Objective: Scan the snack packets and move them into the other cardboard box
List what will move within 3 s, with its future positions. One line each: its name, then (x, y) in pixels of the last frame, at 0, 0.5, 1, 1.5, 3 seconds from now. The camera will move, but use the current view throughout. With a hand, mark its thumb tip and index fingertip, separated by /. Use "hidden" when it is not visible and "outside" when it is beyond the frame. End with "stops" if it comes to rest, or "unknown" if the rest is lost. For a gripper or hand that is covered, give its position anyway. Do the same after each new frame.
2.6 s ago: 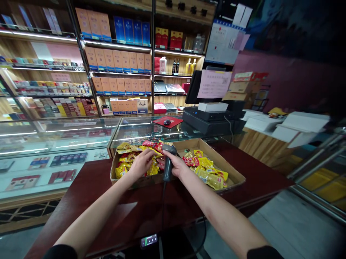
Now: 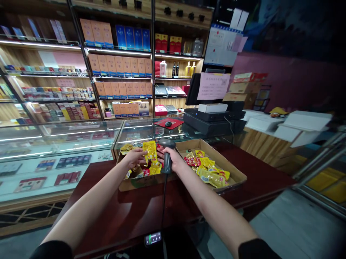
dark gray barcode scanner: (168, 156) (174, 154) (189, 154) (204, 155) (173, 157)
yellow snack packet: (150, 150) (161, 150) (215, 155) hidden (210, 163)
left hand: (150, 153)/(143, 151) (160, 151)/(154, 150) (209, 154)/(205, 152) (174, 149)/(172, 148) (157, 163)/(158, 150)

